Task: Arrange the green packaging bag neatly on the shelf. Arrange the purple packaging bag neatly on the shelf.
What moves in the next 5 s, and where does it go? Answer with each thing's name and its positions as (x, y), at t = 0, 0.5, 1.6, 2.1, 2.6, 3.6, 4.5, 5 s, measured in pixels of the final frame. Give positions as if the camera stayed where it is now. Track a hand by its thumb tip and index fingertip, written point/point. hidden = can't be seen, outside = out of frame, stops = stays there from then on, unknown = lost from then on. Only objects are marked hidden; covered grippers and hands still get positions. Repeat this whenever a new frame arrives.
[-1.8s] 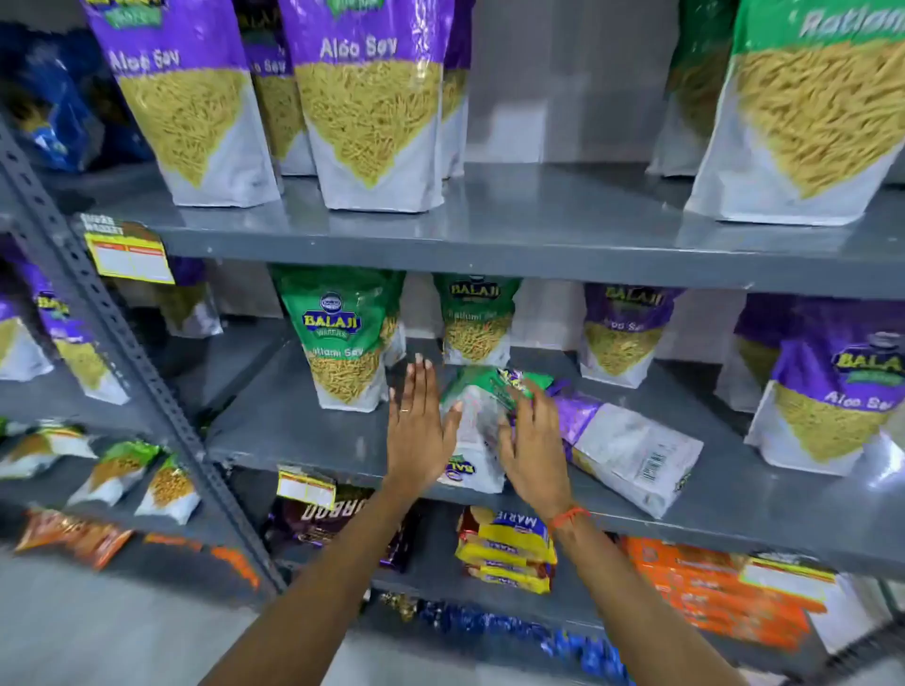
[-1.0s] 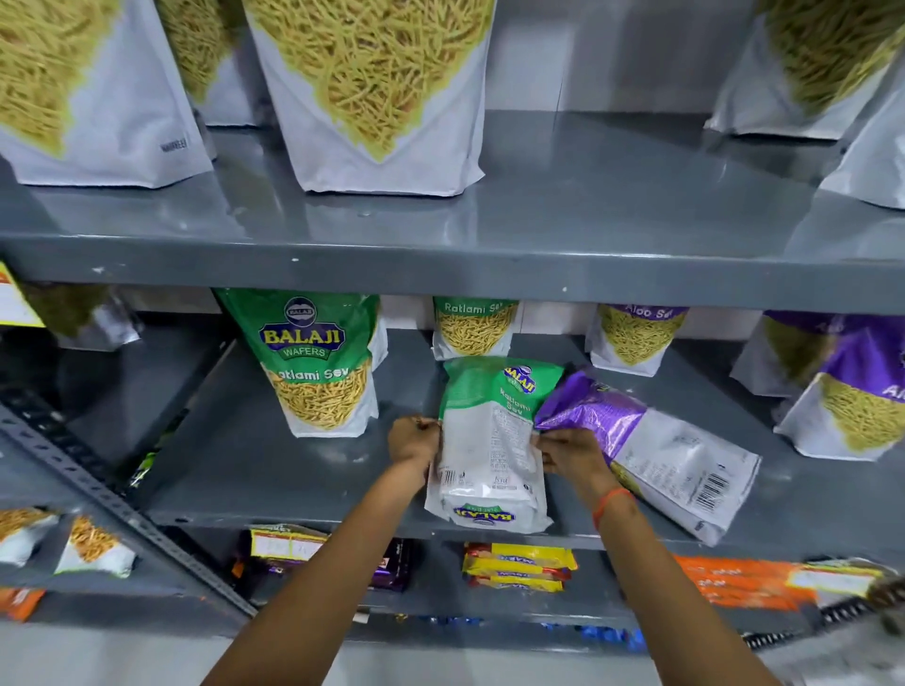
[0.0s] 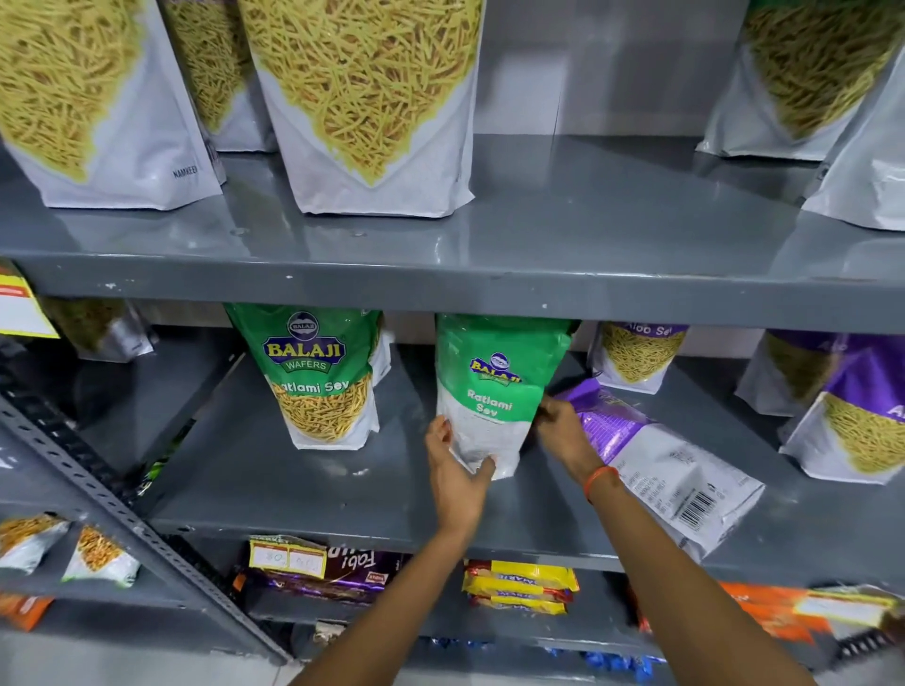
green Balaji Ratlami Sev bag: (493, 390) (474, 393) (472, 378) stops
purple Balaji Aloo Sev bag: (665, 470) (665, 470) (641, 463) (643, 432) (693, 395) (670, 407) (686, 380) (686, 380)
purple Balaji Aloo Sev bag: (858, 410) (858, 410) (858, 410) (858, 410) (858, 410) (858, 410) (862, 391) outside
left hand: (495, 462)/(450, 422) (487, 444)/(442, 416) (627, 461)/(621, 477) (616, 453)/(628, 450) (662, 418)/(640, 396) (645, 445)/(629, 410) (855, 471)/(799, 415) outside/(882, 515)
right hand: (536, 419)/(517, 399) (527, 414)/(520, 383) (652, 422)/(645, 432) (704, 434)/(708, 433) (748, 414)/(744, 414) (701, 450)/(712, 394) (897, 461)/outside outside

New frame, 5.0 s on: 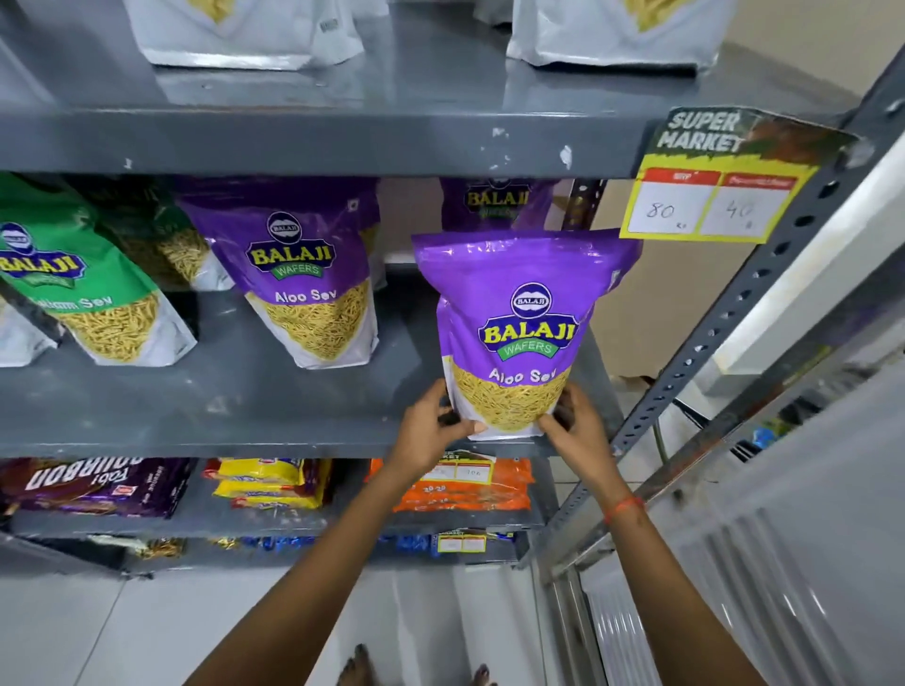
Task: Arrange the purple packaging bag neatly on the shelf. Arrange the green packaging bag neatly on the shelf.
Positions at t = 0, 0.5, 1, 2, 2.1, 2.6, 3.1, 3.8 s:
green Balaji Ratlami Sev bag: (78, 276) (78, 276) (78, 276) (78, 276) (78, 276) (78, 276) (118, 276) (73, 339)
purple Balaji Aloo Sev bag: (300, 272) (300, 272) (300, 272) (318, 331) (317, 330) (342, 340) stops
left hand: (482, 425)/(469, 388) (484, 422)/(470, 381) (359, 350)/(309, 303) (283, 428)/(275, 392) (281, 430)/(275, 393) (92, 362)/(17, 319) (93, 368)/(89, 339) (36, 440)/(38, 405)
right hand: (533, 413)/(537, 382) (546, 401)/(574, 366) (379, 347)/(409, 297) (327, 421)/(349, 398) (321, 422)/(345, 401) (110, 369)/(120, 317) (124, 357)/(159, 313) (62, 433)/(117, 384)

